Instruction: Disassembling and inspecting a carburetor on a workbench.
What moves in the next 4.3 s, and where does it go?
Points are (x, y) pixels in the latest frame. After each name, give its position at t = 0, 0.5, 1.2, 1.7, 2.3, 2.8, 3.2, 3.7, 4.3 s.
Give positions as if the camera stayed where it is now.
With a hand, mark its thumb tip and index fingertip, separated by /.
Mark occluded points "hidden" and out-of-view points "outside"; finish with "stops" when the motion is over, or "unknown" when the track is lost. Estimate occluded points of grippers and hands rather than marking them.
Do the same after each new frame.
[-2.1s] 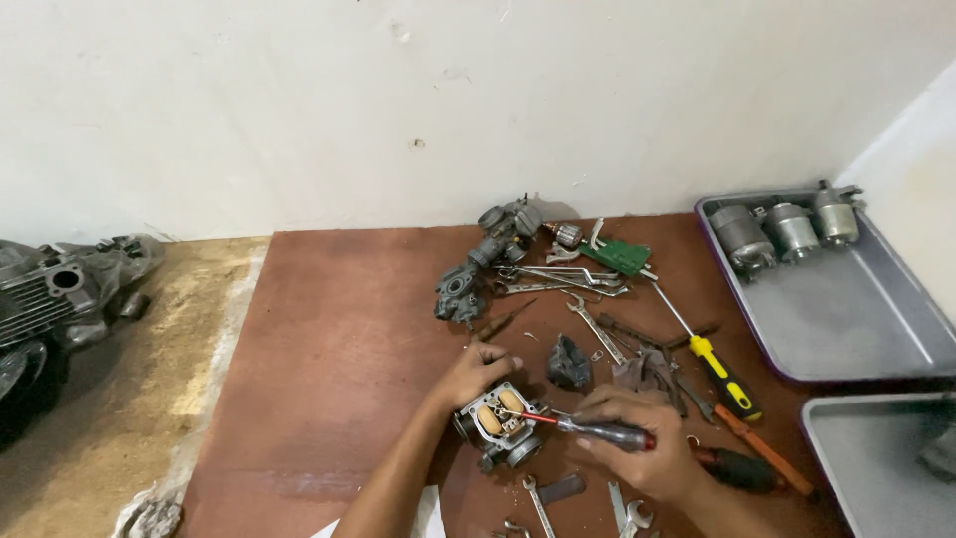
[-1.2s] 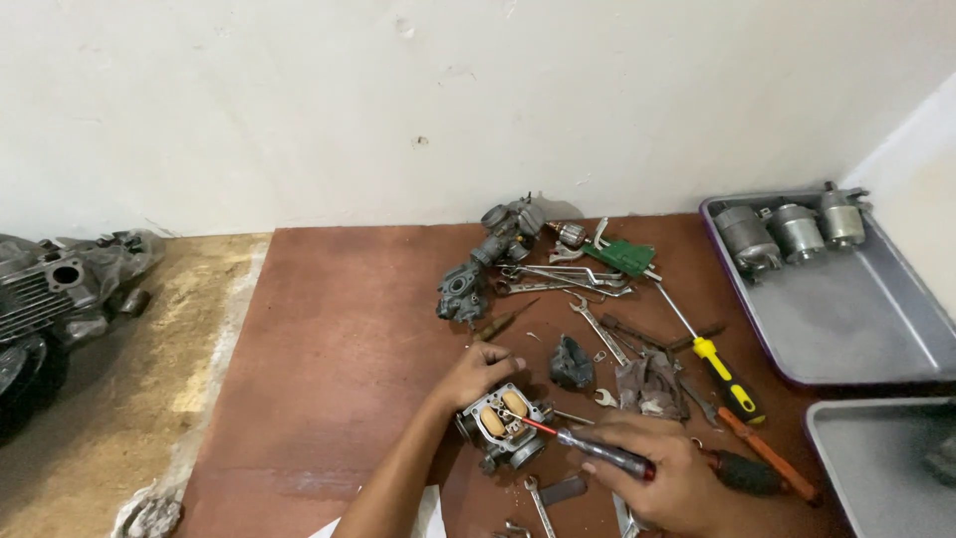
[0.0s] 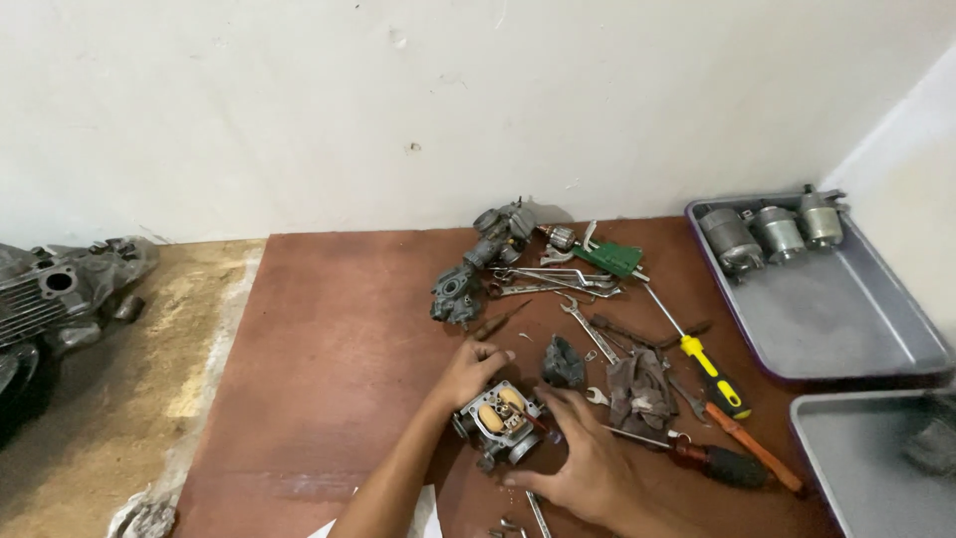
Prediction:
small red-shafted screwdriver: (541, 427) (547, 414) (558, 418) (579, 424) (554, 407) (541, 410) hidden hidden hidden
left hand: (510, 357)/(493, 379) (517, 323)/(509, 358) (535, 380)/(548, 373) (527, 401)/(534, 388) (531, 390)/(534, 390) (531, 391)/(537, 390) (530, 392)/(541, 391) (536, 401)/(539, 395) (536, 405)/(544, 399)
right hand: (508, 478)/(538, 386) (531, 462)/(535, 382) (550, 468)/(542, 385) (557, 437)/(549, 400) (567, 411)/(550, 395) (567, 403)/(544, 401) (564, 406)/(541, 400) (555, 408)/(538, 403) (556, 414)/(533, 405)

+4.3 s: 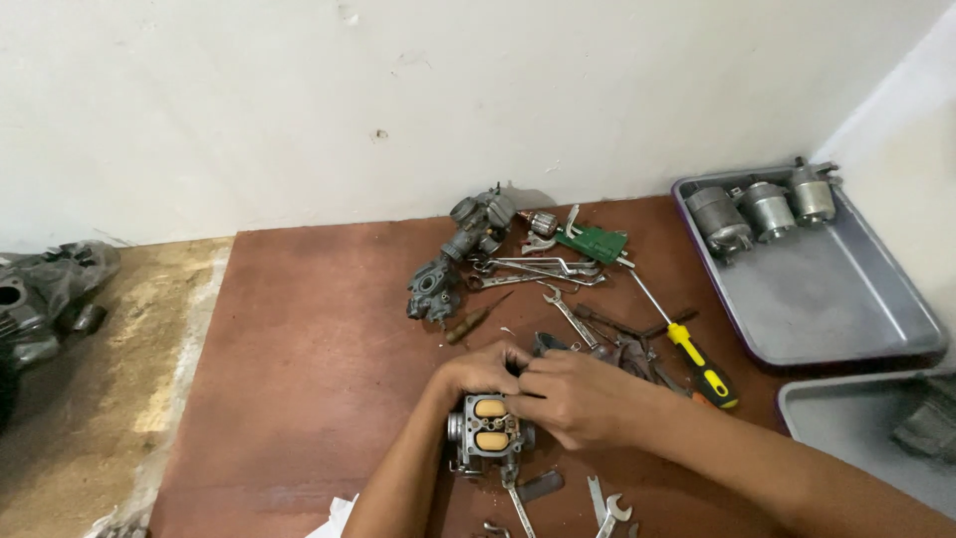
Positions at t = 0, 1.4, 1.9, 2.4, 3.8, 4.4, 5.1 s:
left hand: (518, 397)/(526, 391) (520, 395)/(520, 390) (526, 398)/(522, 393) (532, 394)/(507, 386) (522, 394)/(515, 390) stops

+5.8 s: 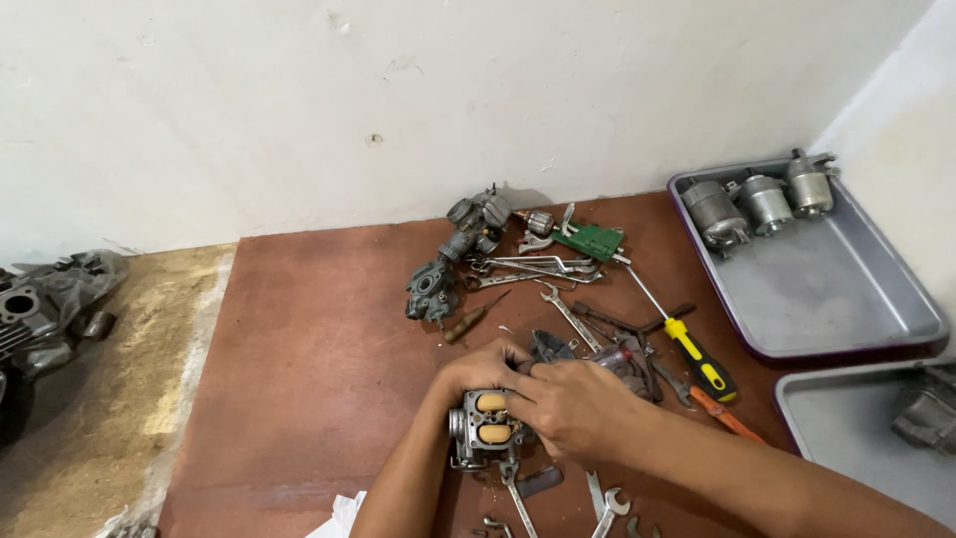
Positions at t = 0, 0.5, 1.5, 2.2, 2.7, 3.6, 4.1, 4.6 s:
small silver combination wrench: (520, 508) (520, 508) (520, 508) outside (543, 491) (533, 397) (531, 399) (521, 406)
right hand: (540, 411)/(522, 400) (543, 414)/(527, 403) (579, 445)/(574, 436) (548, 522)/(546, 514) (564, 452)/(554, 450) (547, 380)/(538, 388) (537, 404)/(525, 400) (537, 405)/(527, 398)

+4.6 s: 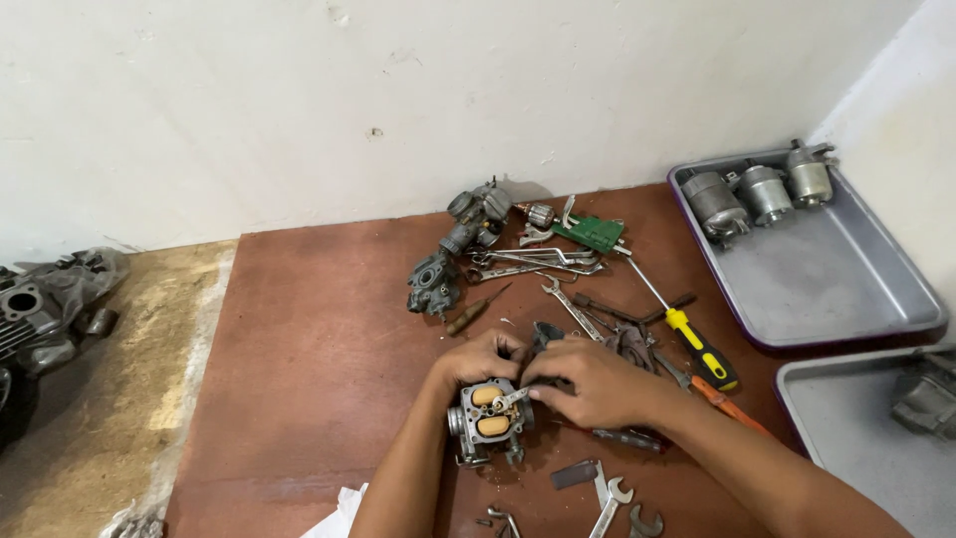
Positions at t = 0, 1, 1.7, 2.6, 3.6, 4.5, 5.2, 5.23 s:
open carburetor with tan floats: (488, 418) (492, 415) (498, 407) (507, 400) (512, 403) (499, 389) (513, 417) (513, 417)
left hand: (523, 376)/(509, 373) (523, 369)/(510, 373) (500, 334)/(535, 361) (505, 412)/(533, 376) (517, 413)/(531, 381) (507, 400)/(528, 361) (510, 413)/(530, 373) (511, 411)/(528, 374)
right hand: (534, 394)/(525, 388) (507, 447)/(530, 395) (518, 430)/(541, 390) (530, 422)/(554, 384) (542, 417)/(557, 399) (517, 334)/(546, 363) (457, 326)/(480, 345) (451, 327)/(474, 346)

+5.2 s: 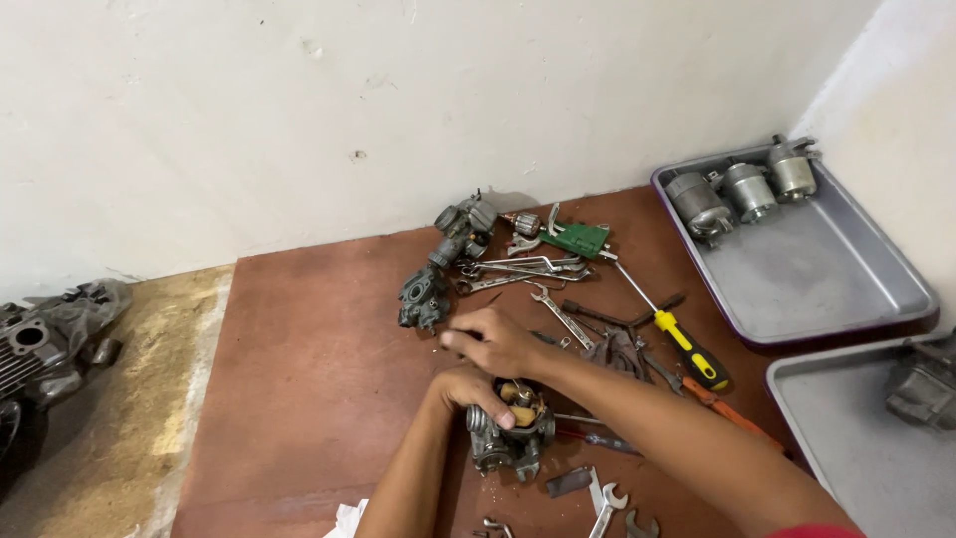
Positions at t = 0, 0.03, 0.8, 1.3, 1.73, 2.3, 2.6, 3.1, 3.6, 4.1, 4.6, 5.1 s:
thin brass jet tube: hidden hidden hidden hidden hidden hidden hidden hidden (525, 381) (518, 341) (521, 302) (524, 300)
right hand: (443, 339)/(467, 356) (437, 340)/(461, 357) (507, 382)/(525, 382) (521, 399)/(534, 388) (530, 396)/(534, 388) (524, 396)/(535, 390) (529, 397)/(536, 394) (528, 395)/(533, 391) (539, 373)/(540, 371) (539, 343)/(526, 332) (532, 300)/(518, 299) (534, 300)/(520, 299)

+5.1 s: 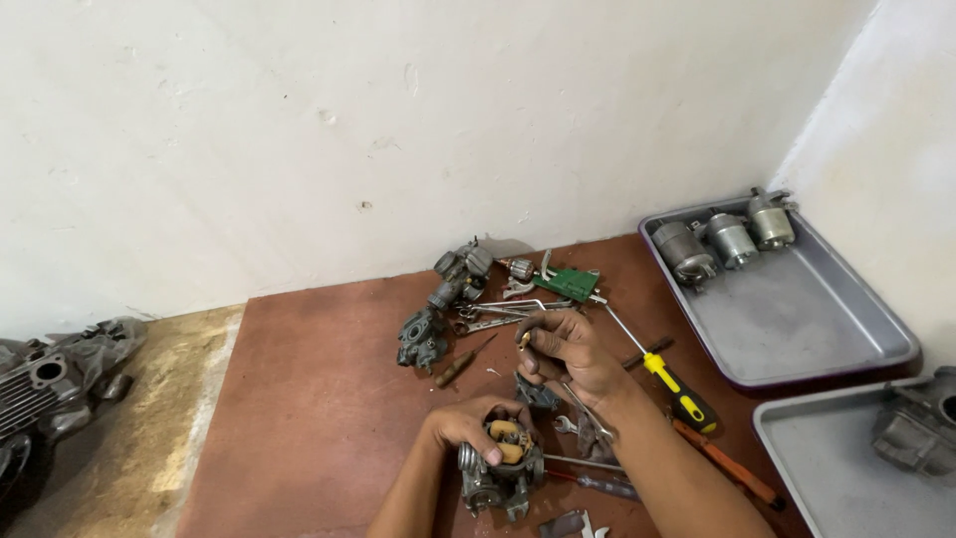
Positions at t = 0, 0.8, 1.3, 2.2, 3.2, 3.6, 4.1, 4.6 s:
small silver combination wrench: (587, 409) hidden hidden hidden hidden hidden hidden (619, 444)
thin brass jet tube: (524, 339) (517, 413) (518, 425) (517, 424) (498, 430) (497, 435) (503, 416) (511, 386)
left hand: (492, 461)/(525, 439) (489, 472)/(526, 432) (484, 452)/(524, 427) (478, 473)/(520, 438) (483, 476)/(517, 437) stops
right hand: (533, 340)/(520, 339) (532, 415)/(519, 408) (531, 420)/(513, 404) (530, 424)/(511, 405) (508, 432)/(486, 415) (507, 437)/(488, 427) (520, 415)/(503, 407) (526, 390)/(514, 370)

